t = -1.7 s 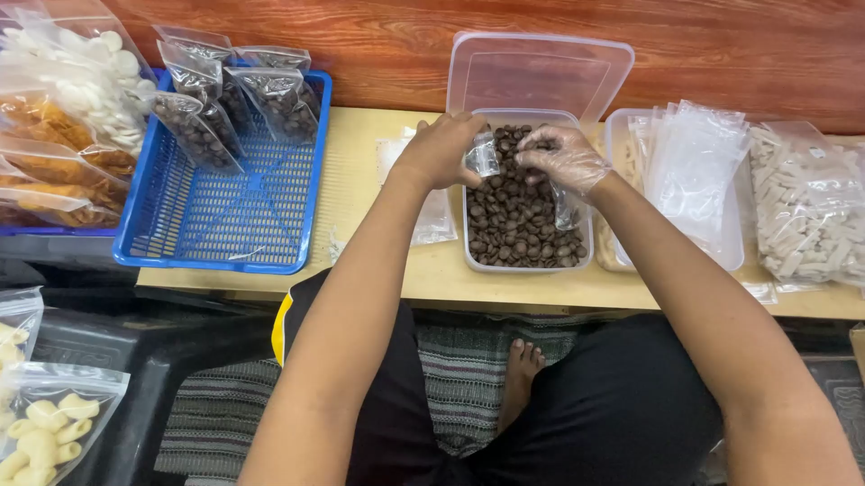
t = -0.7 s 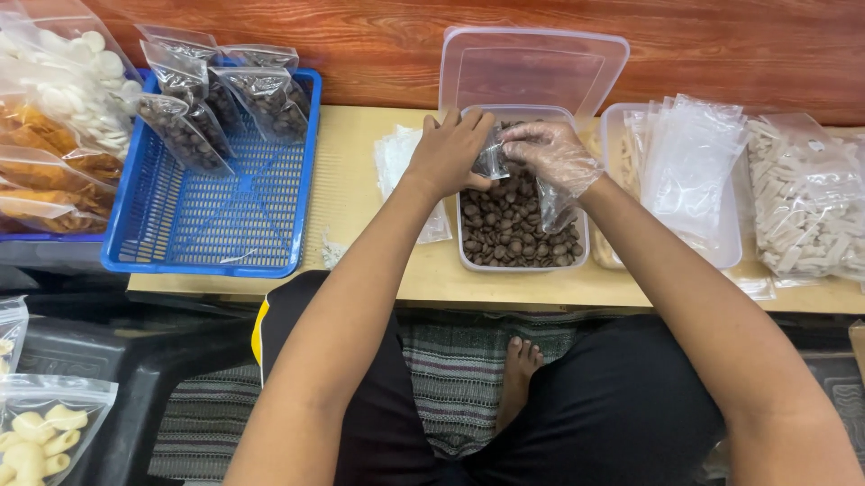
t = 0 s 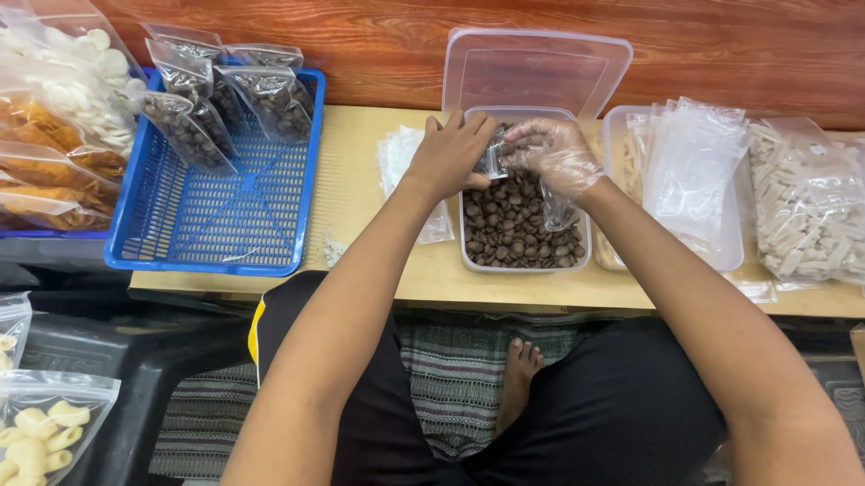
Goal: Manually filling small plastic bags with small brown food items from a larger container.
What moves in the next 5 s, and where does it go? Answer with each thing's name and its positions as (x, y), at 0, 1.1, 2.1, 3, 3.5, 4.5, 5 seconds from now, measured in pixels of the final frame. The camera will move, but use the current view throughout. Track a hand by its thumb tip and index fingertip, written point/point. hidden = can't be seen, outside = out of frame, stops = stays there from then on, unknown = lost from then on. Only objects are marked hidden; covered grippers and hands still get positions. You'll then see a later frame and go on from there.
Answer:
right hand: (510, 162)/(509, 135) (514, 149)/(514, 132) (499, 259)/(494, 161) (508, 170)/(508, 149) (516, 140)/(511, 128) (509, 148)/(512, 131) (489, 242)/(487, 155)

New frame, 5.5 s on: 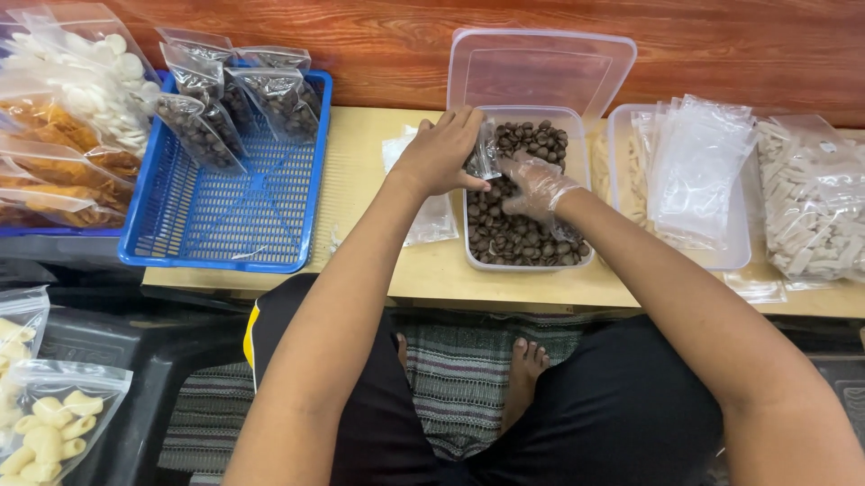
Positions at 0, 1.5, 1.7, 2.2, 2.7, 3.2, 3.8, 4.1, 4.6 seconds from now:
left hand: (485, 187)/(479, 127) (491, 189)/(489, 135) (497, 185)/(493, 129) (501, 184)/(496, 130) (494, 175)/(491, 129) (486, 168)/(475, 127) (484, 169)/(475, 123) (483, 178)/(475, 123) (487, 181)/(482, 130)
right hand: (508, 211)/(500, 173) (513, 156)/(511, 131) (506, 161)/(511, 137) (505, 156)/(506, 144) (500, 159)/(498, 141) (484, 235)/(490, 152) (488, 251)/(486, 188) (508, 229)/(493, 190) (515, 159)/(518, 136)

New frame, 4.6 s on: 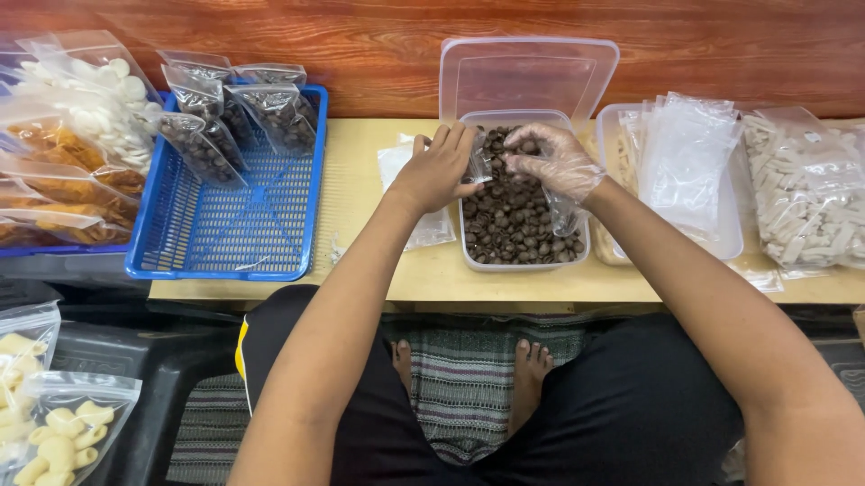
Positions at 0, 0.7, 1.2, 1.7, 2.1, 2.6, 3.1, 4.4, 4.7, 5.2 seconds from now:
right hand: (506, 162)/(508, 139) (494, 170)/(488, 152) (502, 166)/(497, 154) (522, 243)/(507, 188) (522, 207)/(509, 182) (501, 176)/(501, 140) (496, 170)/(499, 153) (485, 193)/(471, 171) (504, 177)/(492, 166) (525, 164)/(505, 157)

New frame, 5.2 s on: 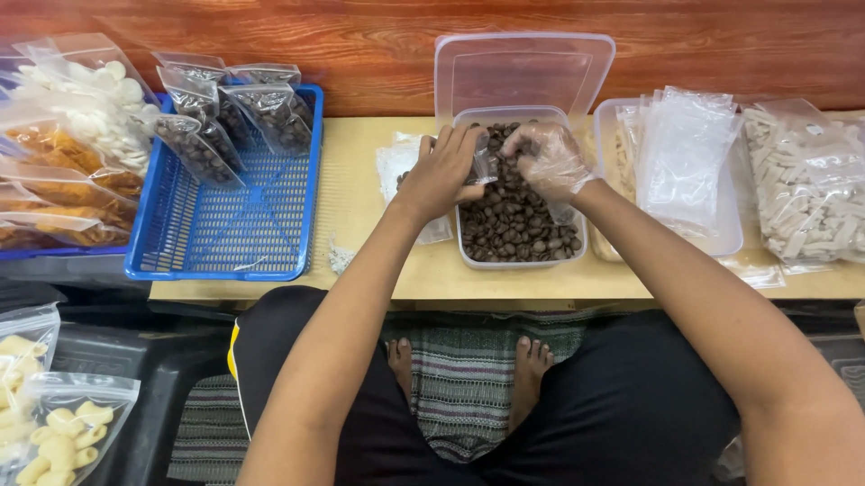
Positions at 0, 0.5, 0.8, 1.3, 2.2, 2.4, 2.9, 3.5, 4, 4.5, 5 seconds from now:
left hand: (485, 188)/(480, 131) (478, 190)/(471, 137) (476, 185)/(472, 139) (485, 191)/(480, 141) (489, 183)/(487, 129) (486, 181)/(484, 123) (485, 182)/(475, 127) (479, 176)/(465, 120) (478, 180)/(466, 124) (485, 189)/(477, 128) (488, 188)/(480, 129)
right hand: (524, 162)/(503, 156) (503, 233)/(484, 184) (503, 215)/(498, 189) (505, 151)/(507, 140) (487, 159)/(494, 146) (495, 153)/(491, 141) (510, 240)/(493, 186) (464, 221)/(479, 179) (499, 213)/(493, 192) (511, 145)/(504, 136) (491, 161)/(492, 153)

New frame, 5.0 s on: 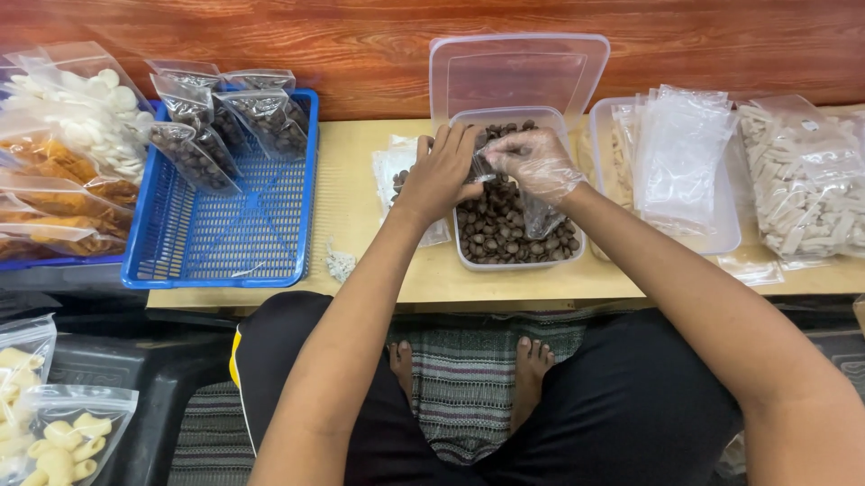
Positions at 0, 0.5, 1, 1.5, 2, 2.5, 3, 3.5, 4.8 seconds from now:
left hand: (484, 188)/(476, 129) (484, 191)/(484, 132) (469, 170)/(463, 124) (473, 179)/(468, 130) (480, 188)/(474, 135) stops
right hand: (488, 160)/(488, 152) (484, 162)/(492, 143) (466, 242)/(465, 181) (487, 211)/(489, 191) (501, 185)/(498, 176) (496, 160)/(494, 135) (490, 160)/(486, 147) (478, 158)/(485, 149) (473, 233)/(487, 174)

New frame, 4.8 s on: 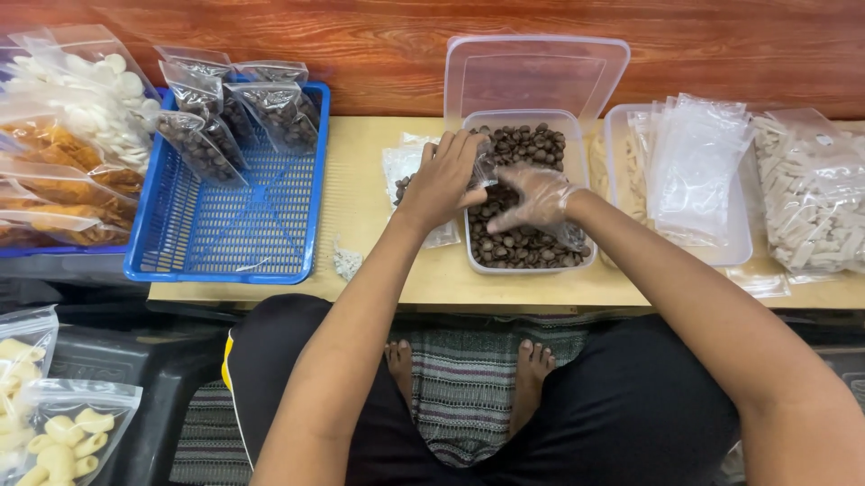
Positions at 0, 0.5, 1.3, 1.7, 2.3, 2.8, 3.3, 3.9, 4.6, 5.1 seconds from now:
right hand: (480, 232)/(495, 172) (522, 217)/(506, 199) (501, 171)/(495, 147) (497, 173)/(491, 158) (486, 185)/(482, 171) (494, 180)/(484, 166) (501, 166)/(492, 156) (497, 171)/(486, 158) (494, 176)/(489, 165) (512, 238)/(503, 192)

